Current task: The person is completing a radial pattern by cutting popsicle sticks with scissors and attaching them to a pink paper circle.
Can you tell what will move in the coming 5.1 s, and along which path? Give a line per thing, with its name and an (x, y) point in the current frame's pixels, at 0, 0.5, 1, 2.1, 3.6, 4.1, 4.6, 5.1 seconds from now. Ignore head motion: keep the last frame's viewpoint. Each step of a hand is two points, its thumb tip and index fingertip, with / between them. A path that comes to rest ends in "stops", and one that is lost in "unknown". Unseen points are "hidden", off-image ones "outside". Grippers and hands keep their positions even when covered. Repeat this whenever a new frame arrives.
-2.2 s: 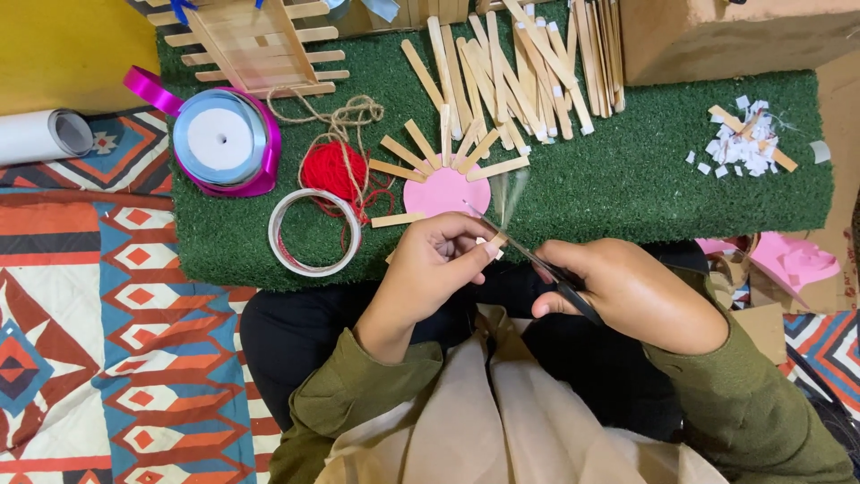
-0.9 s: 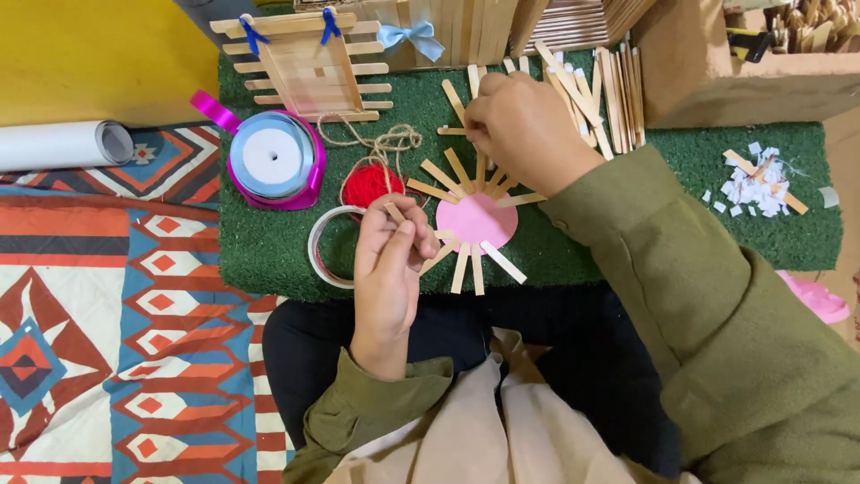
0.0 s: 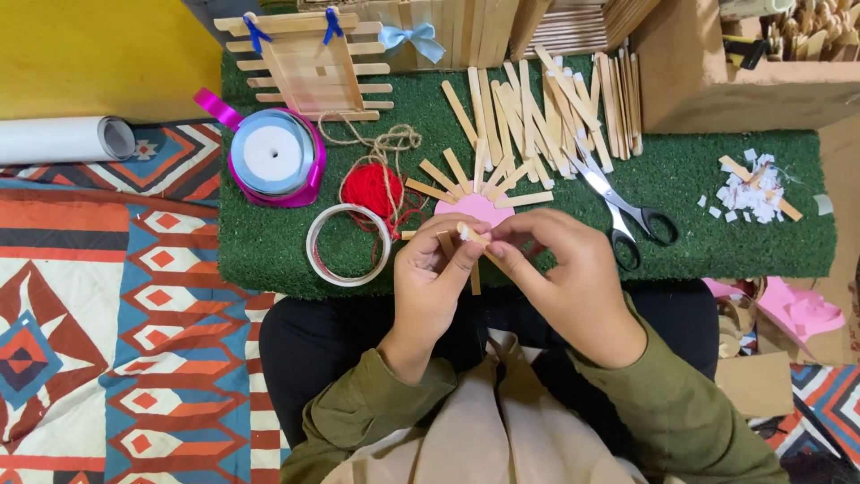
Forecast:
pink paper circle with radiating sticks: (474, 215) (474, 215) (474, 215) (474, 215) (506, 235) stops
short cut popsicle stick piece: (474, 237) (475, 241) (486, 247) (486, 245) (552, 231) (558, 236) (560, 226) (551, 223)
left hand: (482, 244)/(482, 233) (484, 241)/(486, 239) (491, 250)/(501, 253) (480, 254)/(478, 250) (466, 243)/(490, 234) (461, 244)/(484, 236) (471, 248)/(494, 239) (471, 247)/(492, 233)
right hand: (494, 242)/(495, 231) (491, 233)/(491, 234) (496, 245)/(496, 246) (610, 243)/(596, 213) (576, 225)/(565, 231) (561, 227)/(558, 226) (565, 215)/(563, 221) (568, 209)/(557, 215)

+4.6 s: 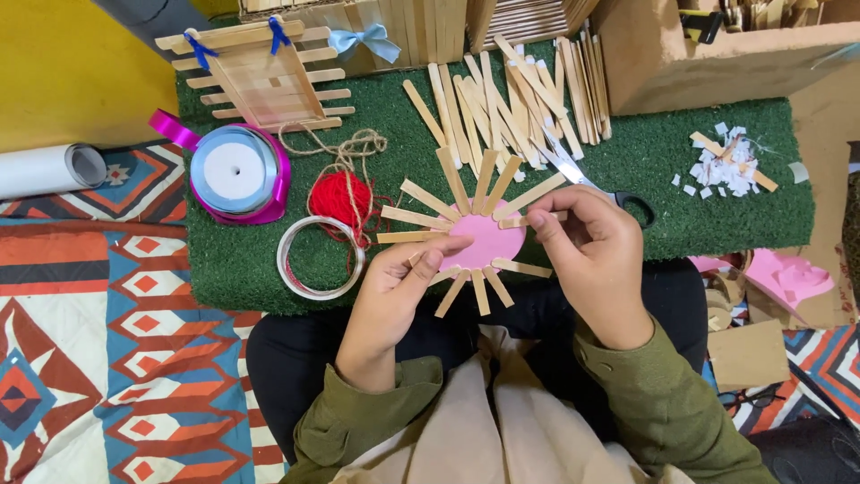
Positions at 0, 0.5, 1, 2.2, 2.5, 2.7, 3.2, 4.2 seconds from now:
pink paper circle with radiating sticks: (484, 237) (481, 236) (490, 239) (489, 239) (487, 237) (485, 234) (505, 214) (501, 215)
short cut popsicle stick piece: (529, 219) (518, 218) (523, 220) (554, 212) (540, 212) (544, 205) (561, 182) hidden
left hand: (441, 250)/(464, 238) (441, 248)/(462, 232) (448, 256)/(469, 240) (449, 258)/(470, 242) (440, 254)/(462, 238) (445, 254)/(465, 238) (435, 279)/(459, 264) (465, 267)/(472, 236)
right hand: (532, 208)/(532, 214) (532, 203)/(524, 209) (545, 199)/(529, 214) (513, 223)/(521, 228) (512, 233)/(511, 227) (520, 216)/(512, 226) (543, 205)/(556, 170) (483, 267)/(480, 264)

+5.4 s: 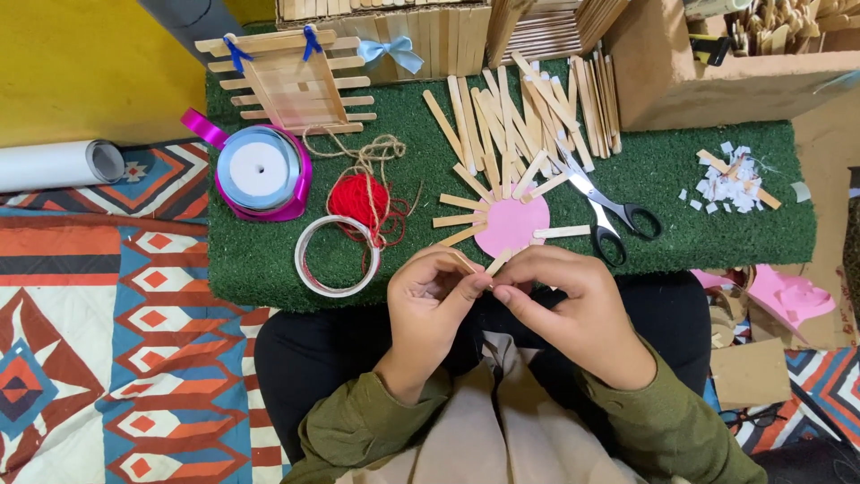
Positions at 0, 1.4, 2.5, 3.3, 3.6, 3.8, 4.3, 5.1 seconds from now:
pink paper circle with radiating sticks: (512, 225) (512, 225) (512, 225) (532, 248) (527, 252) (498, 215) (456, 207) (470, 210)
short cut popsicle stick piece: (465, 262) (463, 237) hidden hidden hidden hidden hidden hidden
short cut popsicle stick piece: (562, 231) (562, 231) (556, 232) (554, 225) (534, 237) (603, 239) (499, 265) (490, 262)
left hand: (489, 273)/(481, 272) (471, 268)/(493, 250) (487, 239)/(462, 228) (503, 265)/(446, 215) (489, 285)/(488, 256) (473, 260)/(472, 244) (454, 252)/(441, 246) (466, 260)/(447, 251)
right hand: (499, 284)/(495, 292) (726, 191)/(743, 183) (572, 251)/(571, 249) (566, 236)/(563, 231) (559, 248)/(553, 239) (599, 242)/(603, 229) (510, 287)/(510, 276) (516, 272)/(516, 269)

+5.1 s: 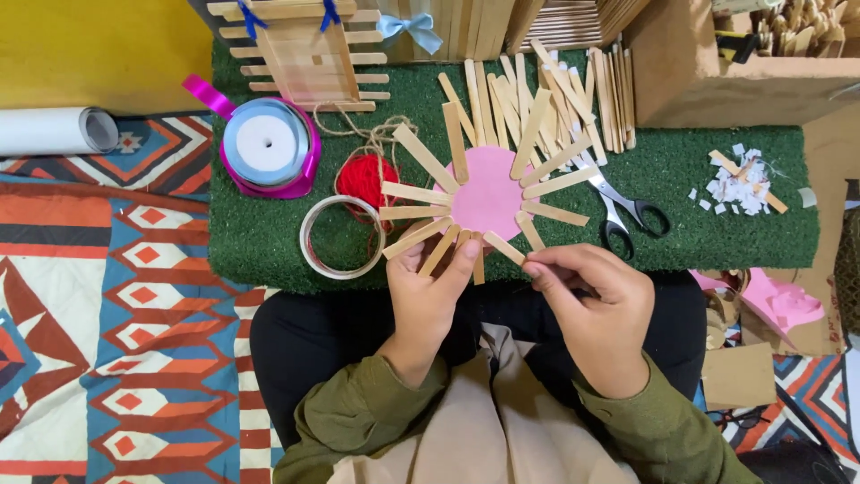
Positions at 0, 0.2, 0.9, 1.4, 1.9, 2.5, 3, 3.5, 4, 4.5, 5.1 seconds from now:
pink paper circle with radiating sticks: (488, 194) (492, 194) (496, 196) (487, 202) (488, 206) (490, 208) (488, 207) (492, 206) (476, 201) (498, 212) (479, 199)
short cut popsicle stick piece: (505, 247) (507, 246) (512, 250) (505, 252) (504, 253) (505, 256) (503, 259) (509, 256) (502, 256) (515, 269) (508, 254)
left hand: (480, 245)/(461, 235) (485, 244)/(467, 233) (475, 249)/(461, 226) (475, 253)/(466, 231) (485, 251)/(466, 234) (489, 255)/(465, 236) (481, 253)/(462, 230) (499, 245)/(481, 225) (484, 242)/(465, 240) (491, 254)/(488, 243) (479, 243)/(475, 242)
right hand: (530, 260)/(532, 256) (533, 256)/(532, 253) (534, 255)/(530, 254) (535, 272)/(533, 263) (531, 266)/(527, 261) (526, 269)/(524, 262) (525, 282)/(522, 271) (532, 266)/(529, 265) (559, 270)/(556, 266) (571, 242)/(609, 203) (541, 270)/(558, 256)

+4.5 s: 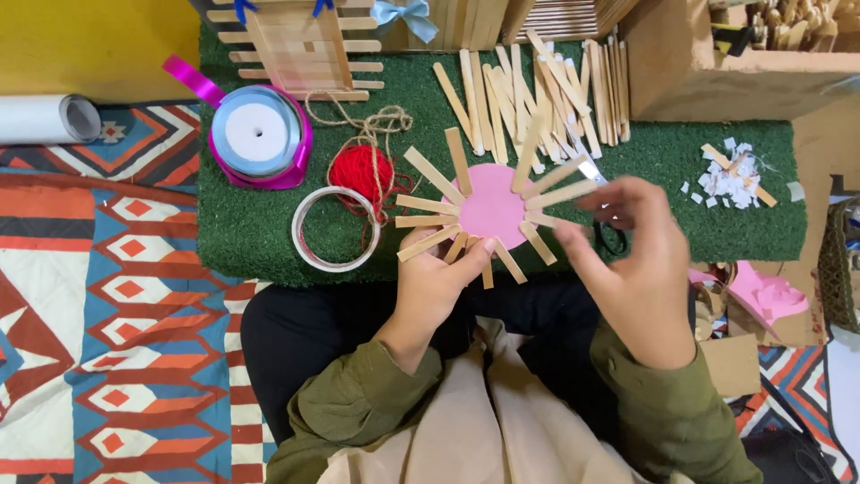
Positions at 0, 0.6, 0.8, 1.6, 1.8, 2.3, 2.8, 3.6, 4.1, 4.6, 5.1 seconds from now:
pink paper circle with radiating sticks: (492, 204) (473, 192) (466, 191) (482, 199) (486, 200) (486, 201) (485, 203) (520, 221) (520, 222) (483, 196) (468, 190)
short cut popsicle stick piece: (509, 262) (502, 247) (494, 244) (496, 259) (498, 258) (499, 262) (496, 261) (516, 276) (521, 278) (505, 253) (486, 243)
left hand: (485, 247)/(482, 237) (472, 237)/(468, 235) (478, 231)/(458, 230) (488, 239)/(466, 239) (488, 239)/(466, 242) (491, 238)/(467, 246) (491, 242)/(469, 250) (514, 250)/(492, 261) (507, 251)/(497, 248) (482, 229)/(471, 237) (476, 224)/(459, 227)
right hand: (565, 235)/(604, 195) (536, 263)/(553, 249) (515, 261)/(513, 255) (535, 250)/(535, 254) (544, 251)/(551, 252) (544, 249)/(540, 250) (570, 240)/(574, 203) (542, 247)/(553, 240) (548, 249)/(558, 236) (561, 238)/(571, 195) (499, 262)/(499, 271)

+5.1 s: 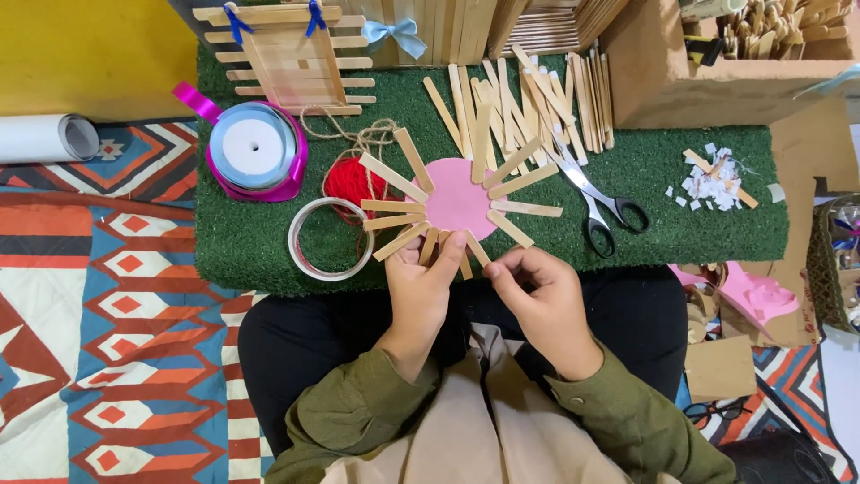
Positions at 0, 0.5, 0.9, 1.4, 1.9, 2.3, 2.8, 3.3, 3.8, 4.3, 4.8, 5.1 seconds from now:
pink paper circle with radiating sticks: (458, 199) (445, 197) (519, 242) (530, 240) (545, 205) (367, 154) (449, 190) (460, 204) (453, 199) stops
short cut popsicle stick piece: (477, 250) (465, 254) (496, 294) (502, 292) (530, 258) (412, 205) (470, 245) (449, 258) hidden hidden hidden hidden
full-length popsicle stick: (543, 85) (543, 85) (543, 85) (543, 85) (543, 85) (543, 85) (543, 85) (545, 81) (545, 181) (446, 246) (445, 248) (457, 247)
left hand: (467, 232)/(450, 235) (453, 228)/(436, 238) (501, 270)/(485, 264) (503, 272)/(488, 246) (486, 261)/(470, 215) (375, 207)/(362, 190) (435, 235)/(396, 186) (437, 243)/(401, 251) (468, 267)/(442, 214) (460, 249)/(465, 245) (464, 249)/(465, 245) (451, 247)/(462, 238)
right hand: (491, 269)/(491, 277) (487, 278)/(480, 289) (547, 255)/(575, 189) (548, 252)/(574, 203) (559, 219)/(595, 188) (601, 187)/(603, 167) (603, 183)/(599, 175) (568, 128)/(564, 114) (570, 179)/(571, 179) (507, 272)/(516, 251) (513, 258)/(511, 253) (521, 267)/(525, 263)

